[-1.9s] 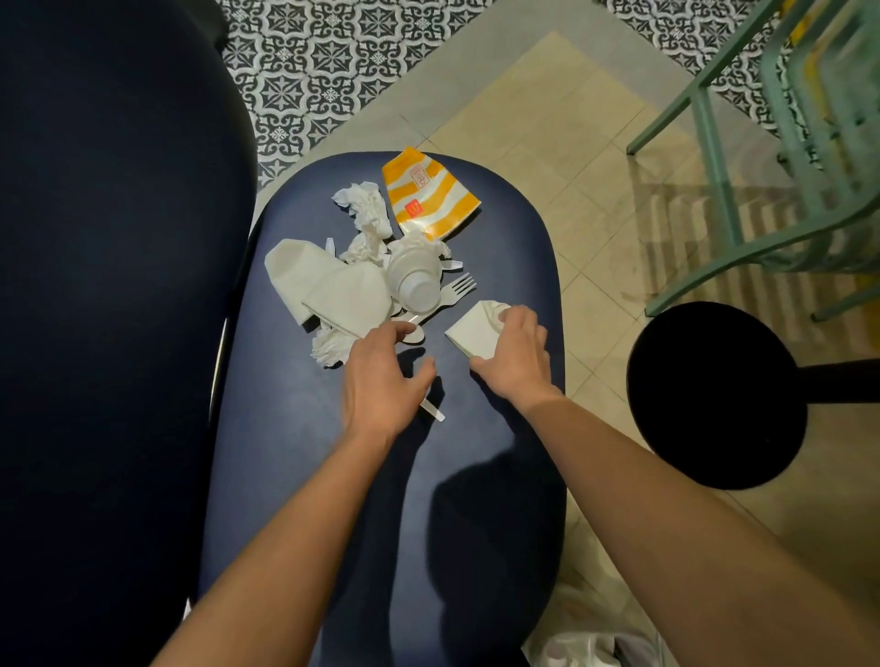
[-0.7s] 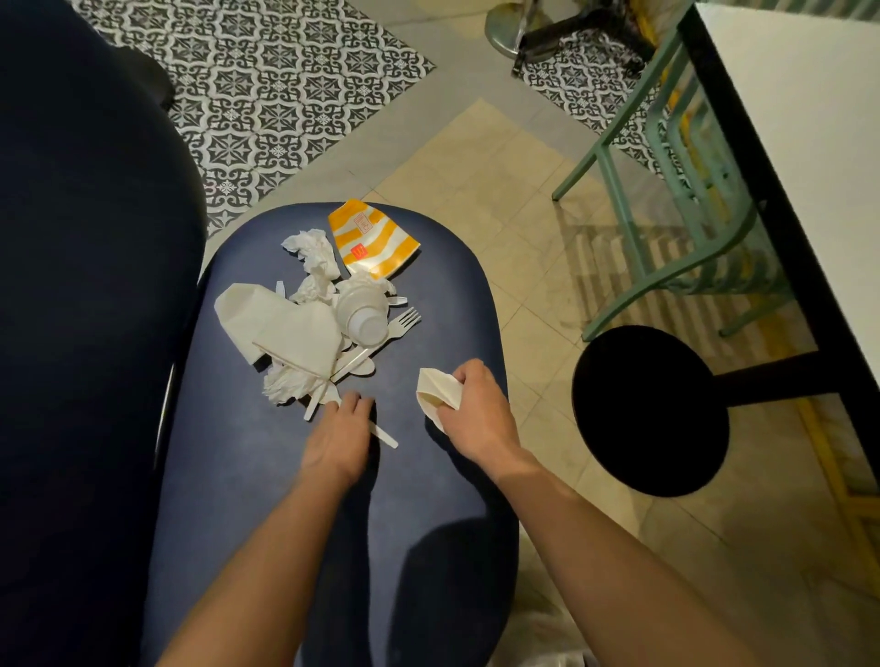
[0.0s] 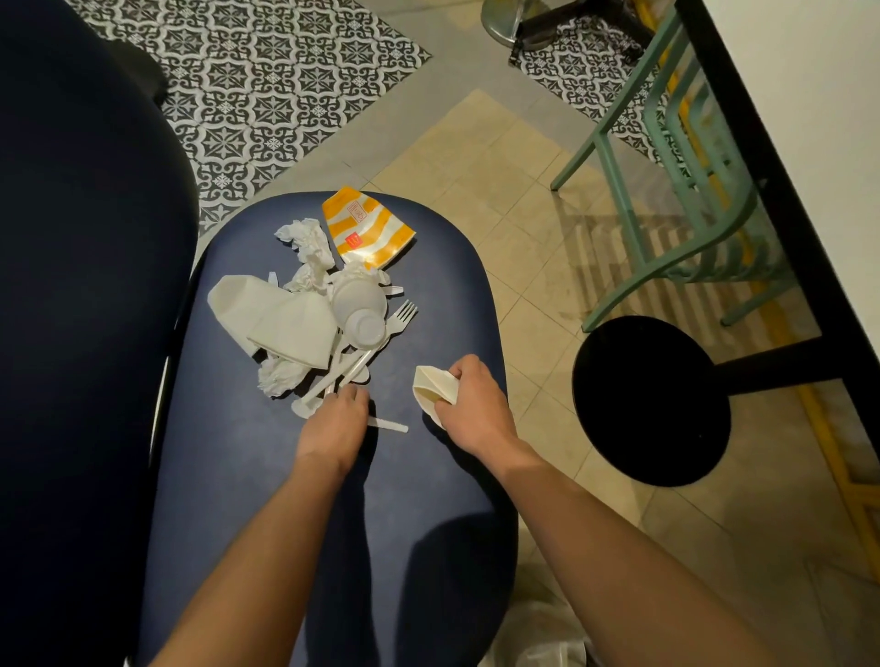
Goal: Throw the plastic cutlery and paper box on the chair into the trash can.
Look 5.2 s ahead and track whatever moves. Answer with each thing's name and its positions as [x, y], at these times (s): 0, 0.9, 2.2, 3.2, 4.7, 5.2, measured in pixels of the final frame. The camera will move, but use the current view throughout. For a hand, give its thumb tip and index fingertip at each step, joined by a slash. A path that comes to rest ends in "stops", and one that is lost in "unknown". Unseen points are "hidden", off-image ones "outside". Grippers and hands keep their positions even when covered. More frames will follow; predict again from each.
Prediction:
flattened white paper cup: [435, 391] [441, 389] [427, 397] [533, 580] outside outside
white plastic fork and spoon: [377, 342] [389, 338] [387, 352] [496, 563] outside outside
left hand: [347, 409]/[361, 393] [353, 378]/[346, 367] [362, 383]/[349, 385] [464, 576]/[442, 581] outside outside
right hand: [433, 404]/[452, 369] [441, 403]/[457, 368] [421, 400]/[442, 379] [526, 581]/[551, 562] outside outside

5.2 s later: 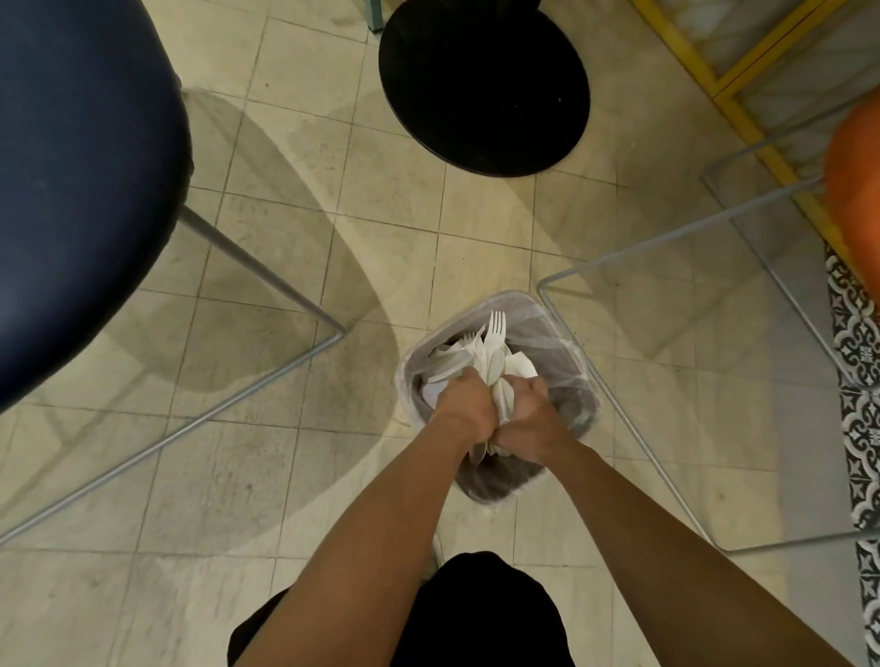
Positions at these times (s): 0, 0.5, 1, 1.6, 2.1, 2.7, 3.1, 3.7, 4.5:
left hand: [487, 392]/[471, 380] [485, 387]/[469, 350] [428, 311]/[368, 254] outside outside outside outside outside outside
right hand: [488, 436]/[502, 379] [492, 412]/[513, 370] [436, 347]/[473, 283] outside/[33, 59] outside outside outside outside outside

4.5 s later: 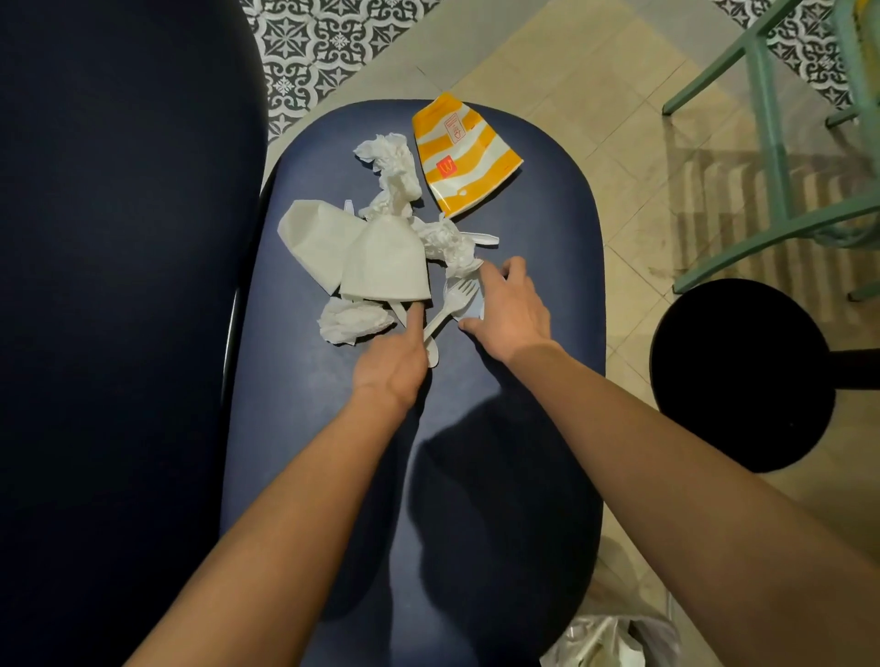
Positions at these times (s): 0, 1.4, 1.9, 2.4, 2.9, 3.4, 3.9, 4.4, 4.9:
white plastic fork: [445, 309] [483, 385] [573, 480] [674, 640] outside [609, 624] [605, 612] hidden hidden
white plastic spoon: [428, 348] [490, 433] [567, 520] outside outside [609, 645] [615, 624] hidden hidden
small clear plastic sauce cup: hidden [516, 452] [602, 558] outside outside hidden hidden hidden hidden
round translucent plastic lid: [473, 304] [498, 488] [585, 604] outside outside outside [635, 647] stops
left hand: [405, 344]/[416, 308] [481, 432]/[484, 485] [553, 543]/[529, 519] outside outside [602, 665]/[590, 645] [609, 665]/[601, 635] outside outside
right hand: [461, 317]/[480, 267] [499, 458]/[511, 475] [585, 567]/[600, 582] outside outside outside [626, 663]/[650, 663] outside outside

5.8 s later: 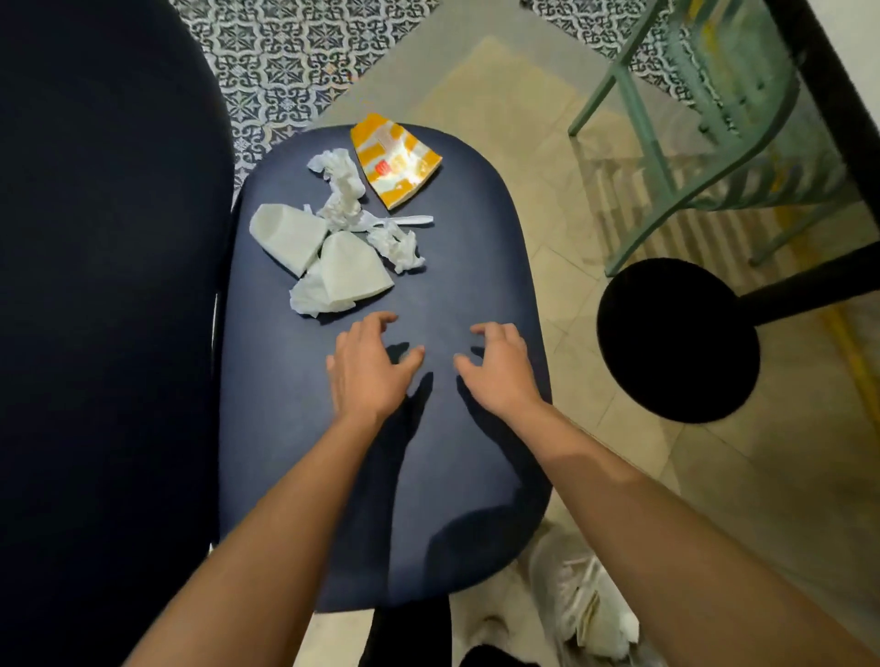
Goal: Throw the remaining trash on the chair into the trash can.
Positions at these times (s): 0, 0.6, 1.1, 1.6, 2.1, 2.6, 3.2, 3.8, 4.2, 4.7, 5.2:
crumpled white napkin: [396, 246] [382, 242] [403, 266] [374, 233] [357, 264] [383, 261] [414, 267] [472, 281] [538, 336] [681, 519] [688, 622]
flattened white paper cup: [353, 267] [353, 267] [353, 267] [353, 267] [345, 270] [377, 269] [395, 281] [445, 302] [507, 357] [644, 541] [655, 638]
crumpled white napkin: [315, 296] hidden hidden [308, 282] [313, 295] [336, 294] [361, 303] [390, 292] [437, 349] [564, 509] [600, 605]
left hand: [417, 340]/[391, 312] [341, 259]/[322, 239] [332, 242]/[313, 224] [316, 269]/[298, 253] [326, 300]/[298, 272] [341, 301]/[311, 269] [359, 300]/[357, 290] [385, 290]/[383, 280] [427, 349]/[450, 334] [568, 516]/[576, 486] [599, 607]/[603, 581]
right hand: [456, 353]/[473, 328] [409, 258]/[372, 219] [392, 265]/[403, 256] [345, 244]/[363, 219] [319, 287]/[368, 254] [350, 276]/[397, 245] [373, 283]/[414, 267] [425, 284]/[469, 272] [494, 336]/[535, 328] [637, 520]/[674, 506] [652, 622]/[681, 616]

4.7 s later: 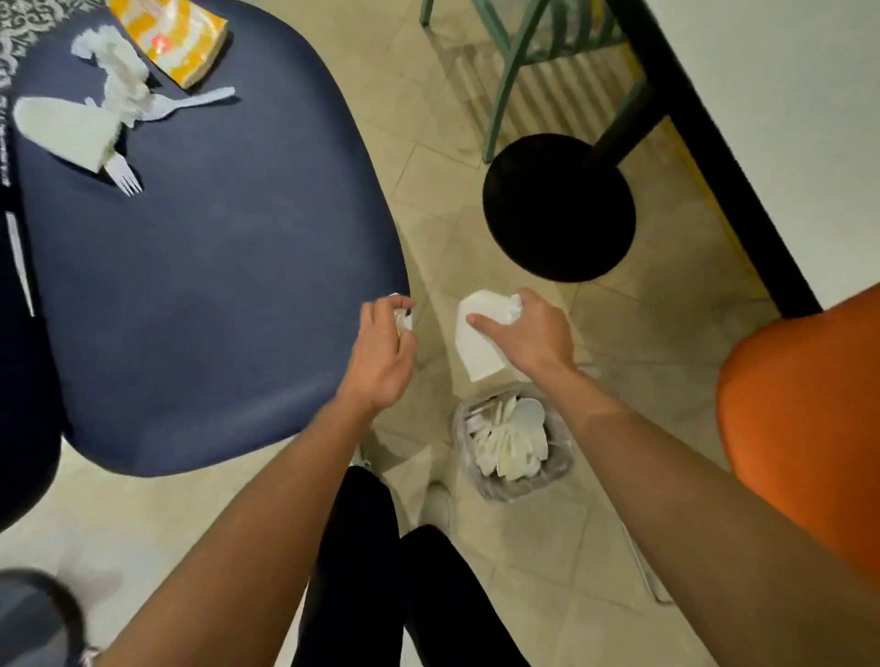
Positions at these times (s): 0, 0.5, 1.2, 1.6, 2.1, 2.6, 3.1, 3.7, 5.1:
crumpled white napkin: [513, 307] [562, 412] hidden hidden hidden hidden hidden hidden hidden
flattened white paper cup: [484, 333] [536, 431] [513, 411] stops
crumpled white napkin: [403, 319] [484, 417] hidden hidden [504, 463] hidden hidden hidden hidden
flattened white paper cup: [69, 131] [69, 131] [69, 131] [69, 131] [69, 131] [69, 131] [69, 131] [69, 131] [43, 130]
left hand: [403, 321]/[411, 297] [478, 415]/[483, 397] [494, 435]/[499, 397] [496, 435]/[506, 405] [496, 441]/[496, 405] [423, 396]/[413, 353] [268, 319]/[243, 277] [142, 209]/[98, 179] [15, 94]/outside
right hand: [468, 312]/[509, 300] [529, 417]/[558, 410] [506, 408]/[530, 411] [496, 433]/[537, 409] [508, 429]/[541, 406] [444, 372]/[471, 342] [319, 303]/[344, 271] [227, 199]/[245, 174] [98, 149]/[124, 137]

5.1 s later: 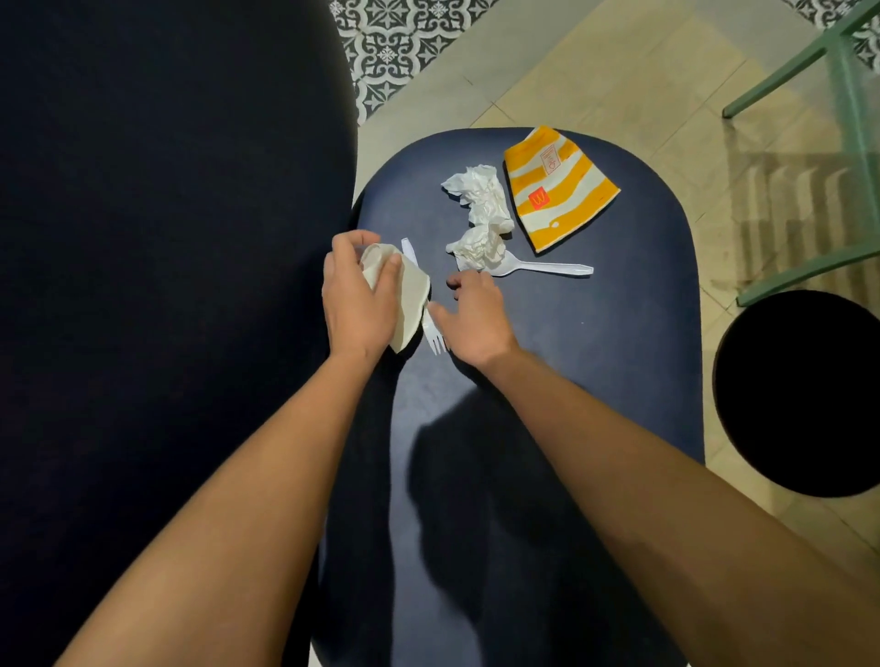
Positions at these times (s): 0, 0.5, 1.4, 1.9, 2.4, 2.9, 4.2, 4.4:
flattened white paper cup: [399, 293] [382, 301] [435, 309] [492, 376] [621, 509] [722, 636] outside outside
white plastic fork: [428, 315] [430, 276] [516, 282] [584, 337] [680, 455] [786, 578] outside outside
white plastic spoon: [538, 267] [538, 267] [512, 291] [579, 345] [670, 462] [768, 586] outside outside
left hand: [391, 253]/[375, 239] [380, 273]/[366, 256] [430, 272]/[413, 258] [482, 335]/[463, 315] [619, 465]/[589, 438] [732, 589]/[699, 550] outside outside
right hand: [428, 301]/[448, 280] [442, 318]/[437, 294] [527, 306]/[539, 303] [588, 379]/[587, 373] [687, 502]/[682, 494] [792, 625]/[775, 608] outside outside

